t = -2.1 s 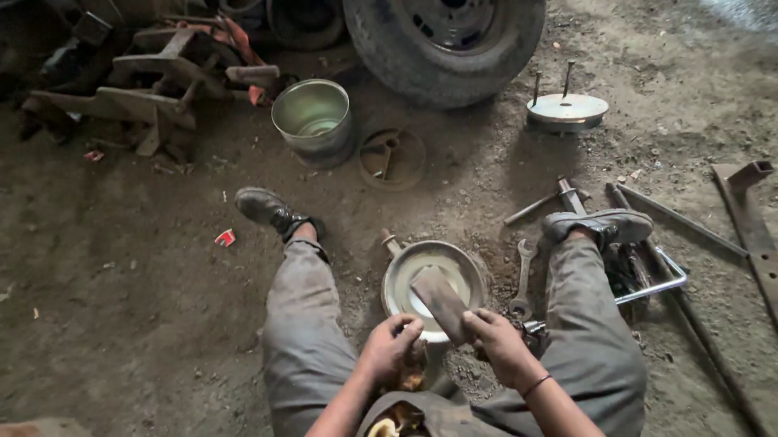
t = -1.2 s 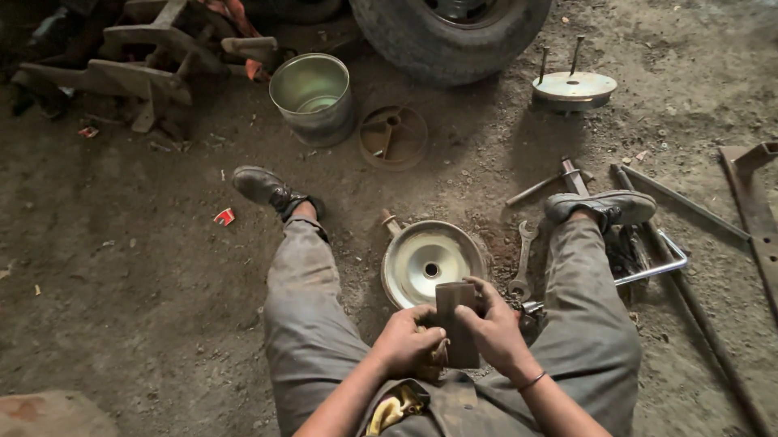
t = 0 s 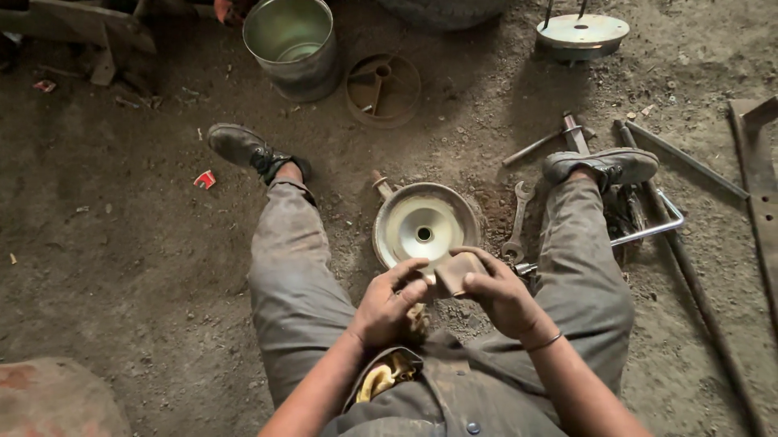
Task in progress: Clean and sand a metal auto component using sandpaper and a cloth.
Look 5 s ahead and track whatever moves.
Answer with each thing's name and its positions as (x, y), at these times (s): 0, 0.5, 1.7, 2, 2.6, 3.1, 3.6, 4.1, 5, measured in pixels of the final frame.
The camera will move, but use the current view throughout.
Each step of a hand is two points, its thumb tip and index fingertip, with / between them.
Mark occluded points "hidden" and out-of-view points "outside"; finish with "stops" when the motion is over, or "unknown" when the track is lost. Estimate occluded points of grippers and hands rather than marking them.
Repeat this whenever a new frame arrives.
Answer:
sandpaper sheet: (455, 274) (438, 280) (414, 264) (422, 273) (429, 286) (431, 289) (442, 297) (439, 291) (437, 281)
dirty yellow cloth: (415, 322) (419, 321) (412, 317) (414, 319) (401, 323) (396, 326) (401, 329) (412, 334) (415, 326)
left hand: (423, 292)/(427, 260) (420, 268)/(438, 273) (408, 263)/(415, 262) (414, 270)/(424, 263) (393, 277)/(406, 274) (399, 287)/(418, 275) (415, 289)/(431, 272) (433, 280)/(437, 275) (426, 278)/(429, 291)
right hand: (472, 274)/(453, 252) (447, 284)/(436, 257) (438, 281)/(430, 263) (427, 299)/(428, 270) (463, 272)/(449, 276) (463, 274)/(444, 261) (459, 268)/(442, 270) (437, 277)/(430, 262) (431, 284)/(443, 253)

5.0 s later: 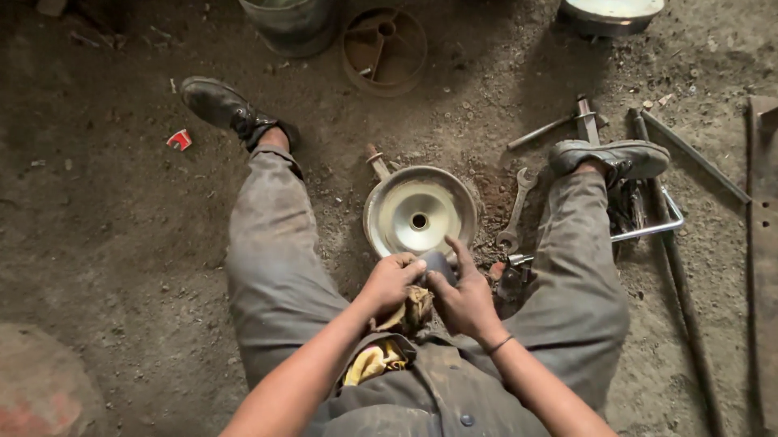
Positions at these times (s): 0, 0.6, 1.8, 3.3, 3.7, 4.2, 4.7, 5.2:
round metal filter housing: (419, 218) (419, 218) (413, 210) (414, 202) (424, 218) (426, 208) (432, 213) (435, 212)
sandpaper sheet: (436, 269) (464, 230) (463, 217) (469, 224) (475, 171) (444, 155) (426, 159) (405, 179)
dirty yellow cloth: (408, 312) (325, 211) (334, 202) (338, 201) (383, 248) (390, 246) (392, 252) (388, 254)
left hand: (424, 263)/(425, 276) (383, 185)/(367, 180) (388, 179)/(374, 179) (384, 177)/(372, 175) (395, 197)/(376, 196) (410, 211)/(376, 187) stops
right hand: (432, 276)/(447, 241) (454, 241)/(456, 227) (452, 219)/(460, 211) (466, 205)/(471, 202) (463, 164)/(471, 168) (436, 147)/(444, 147) (422, 155)/(422, 154) (400, 175)/(410, 176)

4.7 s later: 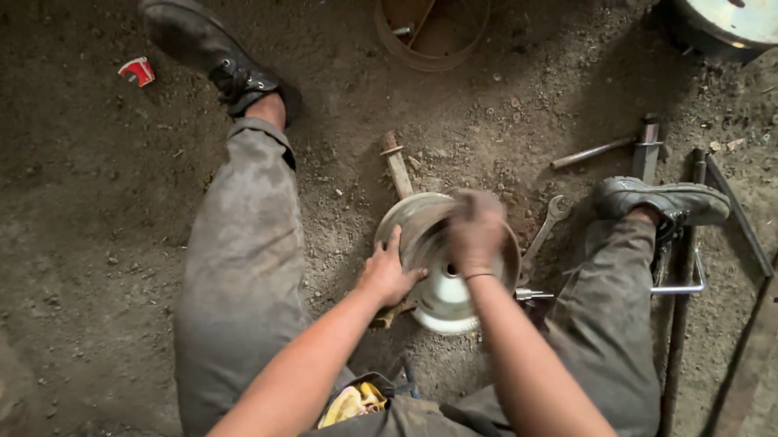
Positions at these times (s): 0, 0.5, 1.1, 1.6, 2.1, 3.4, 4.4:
sandpaper sheet: (463, 206) (428, 217) (437, 211) (494, 203) (465, 200) (481, 207) (420, 235)
right hand: (460, 200)/(461, 197) (423, 212)/(435, 214) (425, 211)/(436, 201) (481, 190)/(490, 187) (449, 194)/(461, 198) (464, 201)/(468, 213) (432, 247)/(422, 237)

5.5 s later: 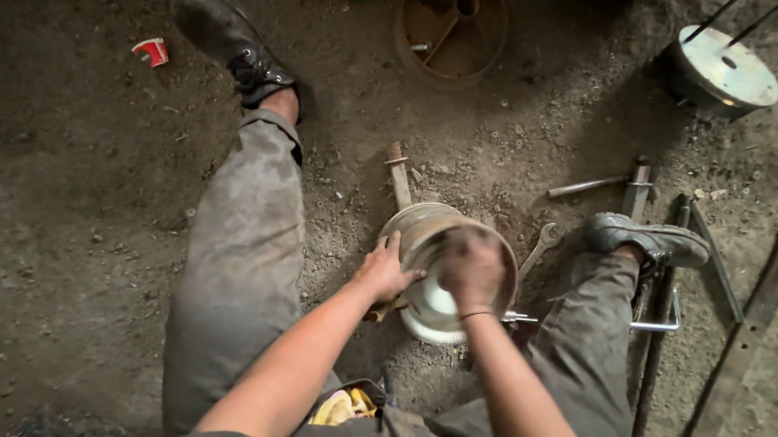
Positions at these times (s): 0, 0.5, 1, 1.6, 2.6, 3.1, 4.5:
round metal filter housing: (450, 273) (452, 269) (443, 265) (441, 263) (434, 268) (429, 268) (425, 264)
sandpaper sheet: (456, 246) (446, 251) (417, 263) (438, 245) (436, 306) (480, 312) (468, 292)
dirty yellow cloth: (381, 311) (369, 264) (352, 254) (350, 271) (353, 275) (340, 264) (325, 240)
left hand: (425, 273)/(393, 225) (412, 235)/(401, 211) (383, 239)/(409, 219) (388, 252)/(405, 205) (385, 247)/(388, 203) (383, 245)/(381, 206) (383, 241)/(376, 213)
right hand: (452, 233)/(458, 223) (434, 247)/(446, 232) (393, 275)/(411, 247) (404, 256)/(419, 232) (430, 331)/(432, 296) (462, 307)/(468, 293) (477, 274)/(502, 279)

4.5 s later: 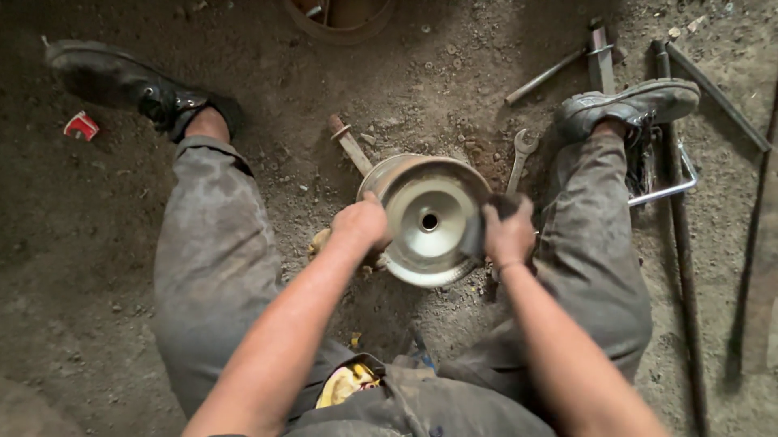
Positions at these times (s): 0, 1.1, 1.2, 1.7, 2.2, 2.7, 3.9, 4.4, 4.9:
sandpaper sheet: (485, 226) (450, 293) (475, 264) (457, 279) (440, 295) (450, 283) (498, 218) (400, 174) (448, 153)
dirty yellow cloth: (328, 243) (342, 249) (343, 250) (343, 249) (347, 251) (348, 250) (347, 249) (334, 243) (333, 243)
right hand: (485, 206)/(513, 198) (454, 271)/(469, 278) (477, 239)/(483, 238) (465, 257)/(475, 268) (452, 272)/(466, 286) (462, 257)/(467, 268) (492, 208)/(515, 212) (401, 183)/(408, 164) (440, 168)/(466, 147)

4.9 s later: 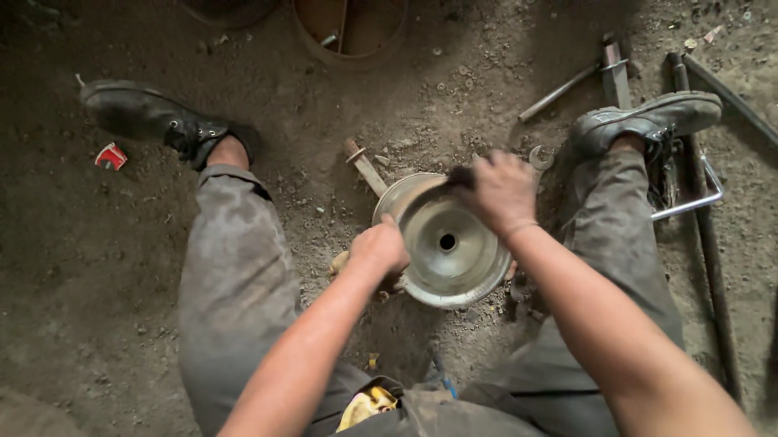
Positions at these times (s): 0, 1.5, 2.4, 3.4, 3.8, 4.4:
sandpaper sheet: (463, 178) (479, 183) (429, 184) (458, 177) (400, 220) (401, 215)
dirty yellow cloth: (350, 266) (351, 267) (352, 269) (395, 320) (393, 320) (388, 323)
left hand: (395, 250)/(380, 218) (397, 249)/(379, 213) (395, 252)/(380, 219) (403, 271)/(366, 248) (407, 274)/(390, 270) (403, 271)/(370, 247)
right hand: (455, 193)/(480, 173) (472, 197)/(492, 173) (424, 201)/(445, 175) (444, 191)/(470, 159) (402, 231)/(405, 197) (401, 217)/(418, 186)

